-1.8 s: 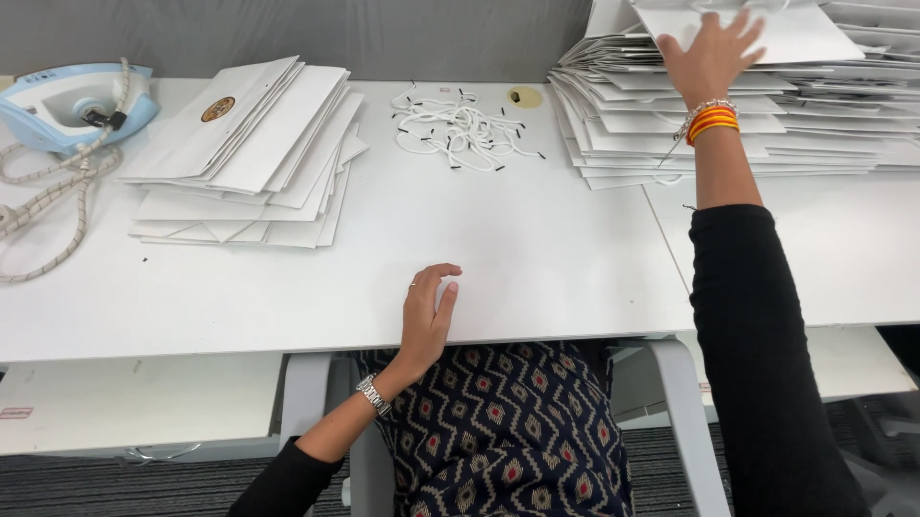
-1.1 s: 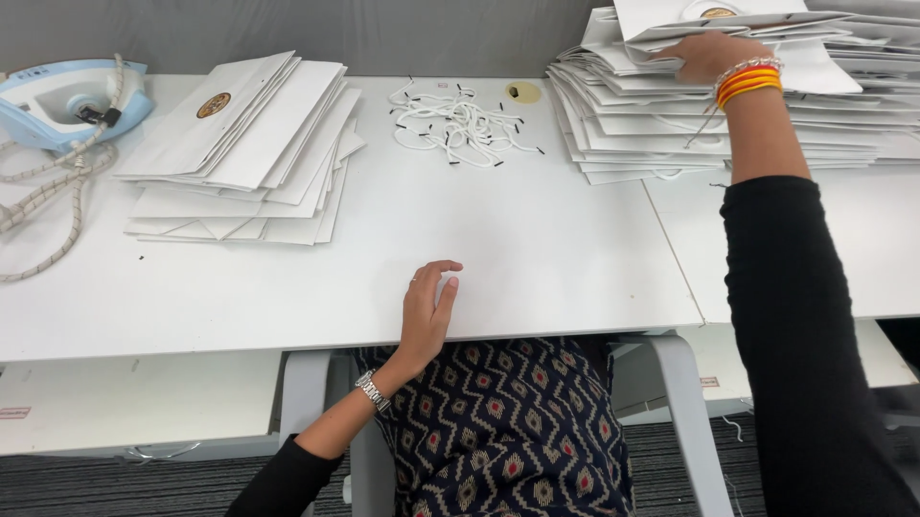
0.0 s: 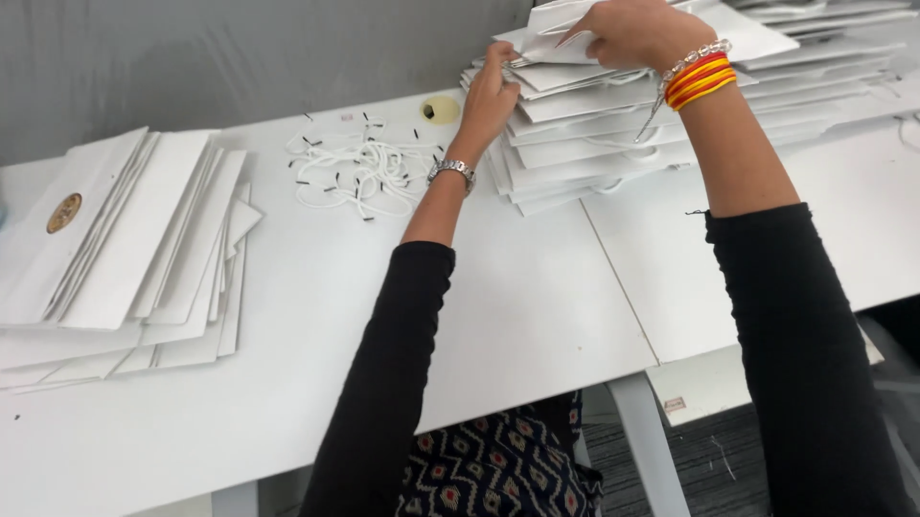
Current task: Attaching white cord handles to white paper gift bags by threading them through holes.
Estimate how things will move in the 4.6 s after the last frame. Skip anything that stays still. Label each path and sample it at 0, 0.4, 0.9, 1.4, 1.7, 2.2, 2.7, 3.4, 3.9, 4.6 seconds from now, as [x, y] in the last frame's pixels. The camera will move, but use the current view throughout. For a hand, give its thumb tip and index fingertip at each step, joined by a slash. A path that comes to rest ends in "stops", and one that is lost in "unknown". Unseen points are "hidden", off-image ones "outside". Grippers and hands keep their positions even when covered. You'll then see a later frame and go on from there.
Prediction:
white paper gift bag: [632, 20] [639, 32] [641, 12] [576, 42] [548, 83] stops
white paper gift bag with logo: [60, 223] [60, 223] [60, 223] [60, 223] [60, 223] [78, 207] [84, 184] [356, 382] [444, 354] [450, 334]
white cord with black tips: hidden hidden hidden hidden hidden [460, 178] [443, 187] [455, 140] [482, 157] [478, 327]
left hand: [513, 80]/[512, 41] [518, 96]/[514, 49] [454, 132]/[454, 84] [201, 196]/[179, 156] [122, 227]/[93, 223] [100, 226]/[99, 246] [38, 231]/[41, 222] [283, 293]/[297, 291] [366, 299]/[362, 264] [372, 280]/[364, 266]
right hand: [597, 52]/[559, 37] [550, 87]/[547, 34] [529, 55]/[553, 11] [583, 19]/outside [532, 75]/[534, 58] [468, 168]/[464, 161] [459, 195]/[457, 196] [458, 113]/[458, 118] [509, 71]/[492, 93] [449, 313]/[444, 308]

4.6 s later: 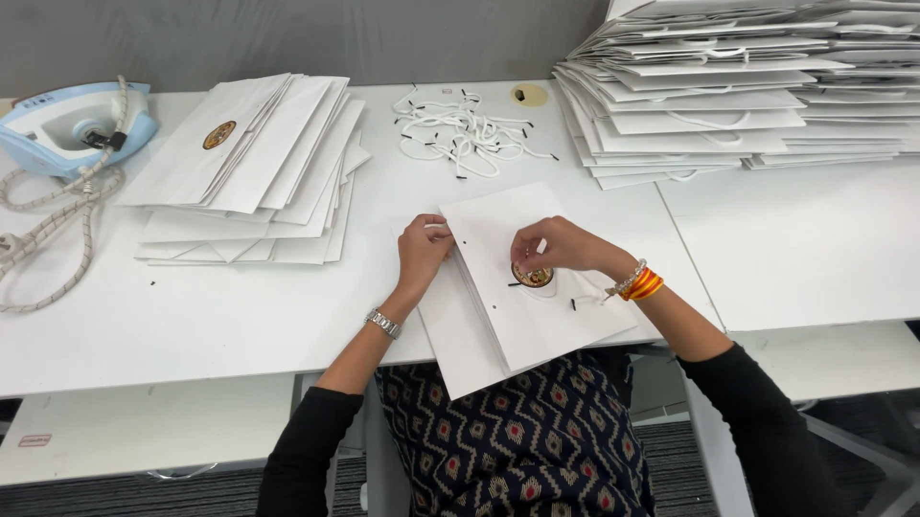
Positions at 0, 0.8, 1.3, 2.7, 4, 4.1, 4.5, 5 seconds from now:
white paper gift bag with logo: [517, 287] [515, 281] [515, 276] [516, 271] stops
white cord with black tips: [546, 280] [535, 278] [508, 252] [498, 218] [509, 242] [509, 245] [512, 246] [517, 245]
left hand: [452, 235]/[445, 224] [468, 238]/[469, 230] [462, 236]/[468, 230] [463, 228]/[473, 238] [468, 240]/[476, 242] [469, 239]/[475, 240] [481, 266]/[480, 248] [494, 294]/[493, 286]
right hand: [521, 266]/[517, 262] [501, 261]/[502, 261] [472, 229]/[473, 227] [500, 216]/[499, 212] [542, 245]/[534, 227] [510, 267]/[499, 250] [517, 281]/[510, 262] [514, 280]/[508, 263]

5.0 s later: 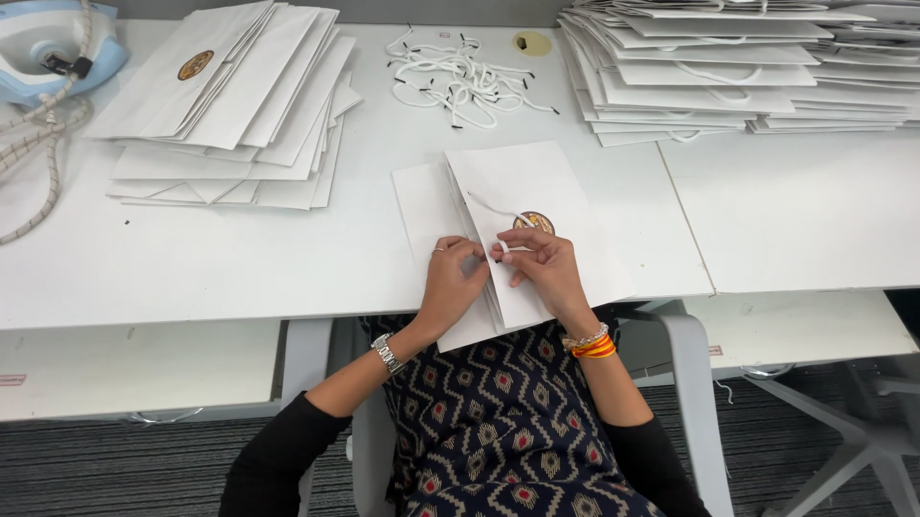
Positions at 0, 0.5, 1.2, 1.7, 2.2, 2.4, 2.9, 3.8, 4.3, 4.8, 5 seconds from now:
white paper gift bag with logo: [509, 241] [509, 243] [507, 243] [507, 244] [509, 246] [509, 247] [504, 248] [504, 231] [481, 216] [475, 219] [471, 226]
white cord with black tips: [512, 217] [508, 220] [512, 223] [553, 228] [590, 233] [447, 279] stops
white cord with black tips: hidden hidden hidden hidden [522, 108] [522, 108] [510, 110] [635, 32] [594, 88] [526, 184] [522, 240]
left hand: [484, 268]/[483, 261] [487, 268]/[489, 259] [478, 254]/[480, 261] [481, 258]/[484, 260] [482, 260]/[482, 266] [479, 258]/[480, 261] [477, 263]/[477, 265] [479, 216]/[480, 215] [468, 229]/[469, 220] [467, 251]/[472, 227] [445, 234]/[453, 225]
right hand: [506, 254]/[501, 237] [497, 255]/[491, 239] [518, 244]/[521, 240] [585, 222]/[580, 217] [612, 228]/[606, 220] [578, 216]/[571, 209] [529, 138]/[526, 118] outside [615, 72]/[611, 55] [513, 152]/[508, 172] [479, 206]/[482, 225]

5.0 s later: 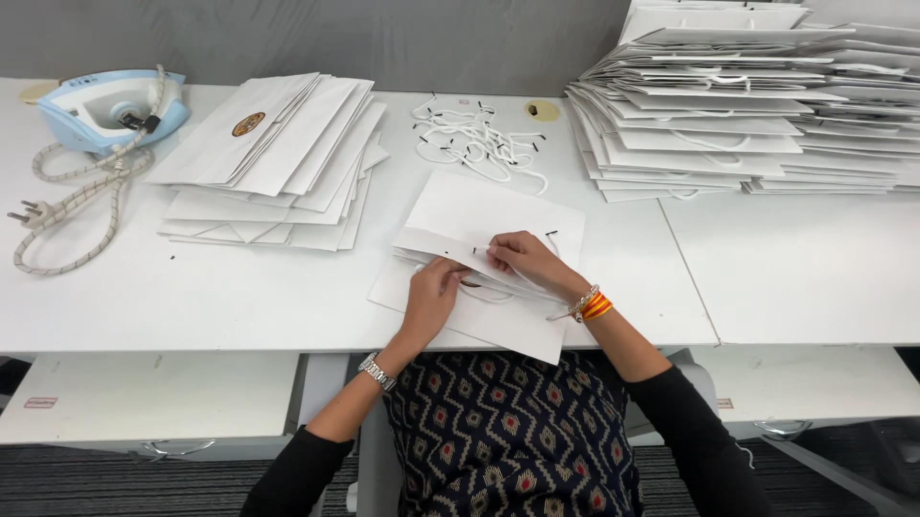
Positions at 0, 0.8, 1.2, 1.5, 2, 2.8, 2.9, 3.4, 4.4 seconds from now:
white paper gift bag with logo: [482, 266] [477, 288] stops
white cord with black tips: [529, 280] [487, 283] [485, 279] [487, 281] [486, 285] [499, 241] [504, 236] [552, 211] [490, 277]
left hand: [457, 273]/[465, 265] [432, 258]/[440, 251] [430, 258]/[431, 249] [431, 258]/[435, 254] [429, 259]/[434, 255] [452, 259]/[442, 260] [458, 261]/[442, 258] [475, 275]/[439, 250] [464, 296]/[443, 265]
right hand: [490, 247]/[492, 265] [443, 237]/[445, 232] [442, 237]/[436, 236] [434, 245]/[434, 244] [434, 246]/[439, 250] [488, 207]/[488, 212] [498, 202]/[496, 206] [580, 198]/[574, 190] [493, 291]/[502, 283]

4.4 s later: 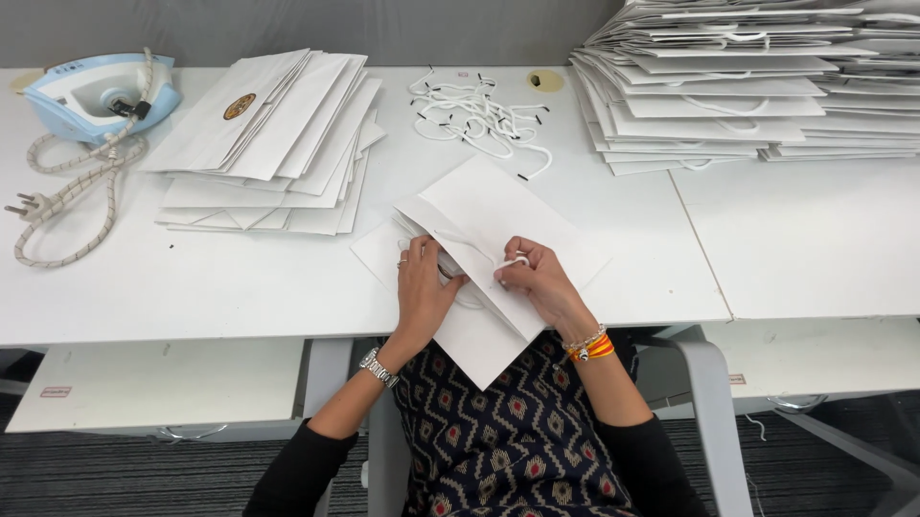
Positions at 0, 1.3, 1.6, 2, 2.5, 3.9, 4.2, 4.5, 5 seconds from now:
white paper gift bag with logo: [480, 267] [474, 265] [474, 266] [473, 266] [473, 265] [485, 263] [497, 260] [498, 280] [520, 184]
white cord with black tips: [466, 304] [466, 304] [466, 304] [466, 304] [466, 304] [466, 304] [466, 304] [466, 304] [423, 228]
white cord with black tips: [492, 256] [474, 247] [475, 246] [473, 245] [488, 246] [527, 244] stops
left hand: [467, 276]/[444, 246] [473, 289]/[479, 284] [478, 287]/[482, 278] [486, 299]/[482, 285] [481, 300]/[463, 309] [477, 280]/[480, 284] [475, 286]/[466, 251] [467, 291]/[461, 256] [429, 265]/[430, 242]
right hand: [496, 270]/[505, 261] [490, 276]/[491, 269] [485, 280]/[484, 273] [490, 273]/[485, 271] [508, 252]/[500, 242] [610, 236]/[608, 227] [570, 248]/[586, 230] [576, 258]/[580, 265] [628, 200]/[620, 174]

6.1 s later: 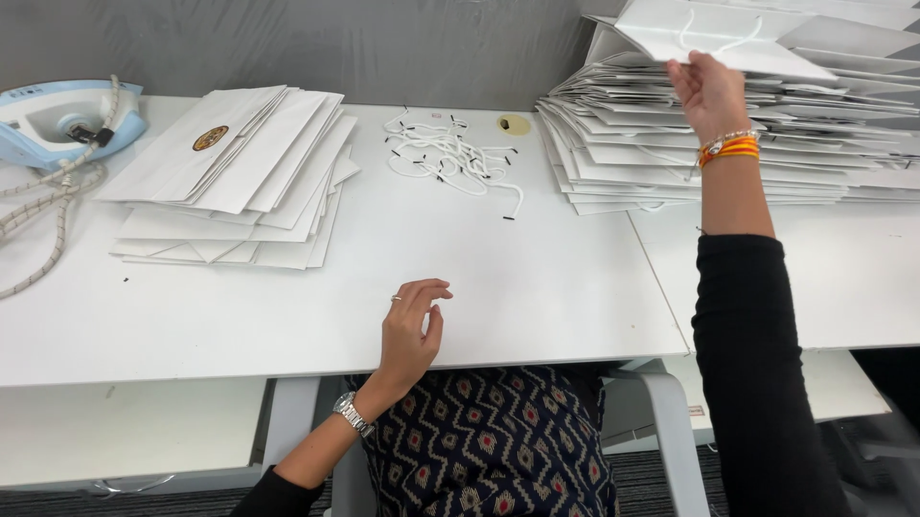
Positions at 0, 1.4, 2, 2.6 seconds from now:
white paper gift bag with logo: [712, 36] [694, 82] [695, 74] [682, 54]
left hand: [434, 306]/[447, 298] [440, 333]/[451, 327] [438, 335]/[447, 330] [434, 341]/[442, 333]
right hand: [696, 50]/[689, 57] [664, 137]/[673, 118] [655, 137]/[673, 113] [500, 220]/[503, 211]

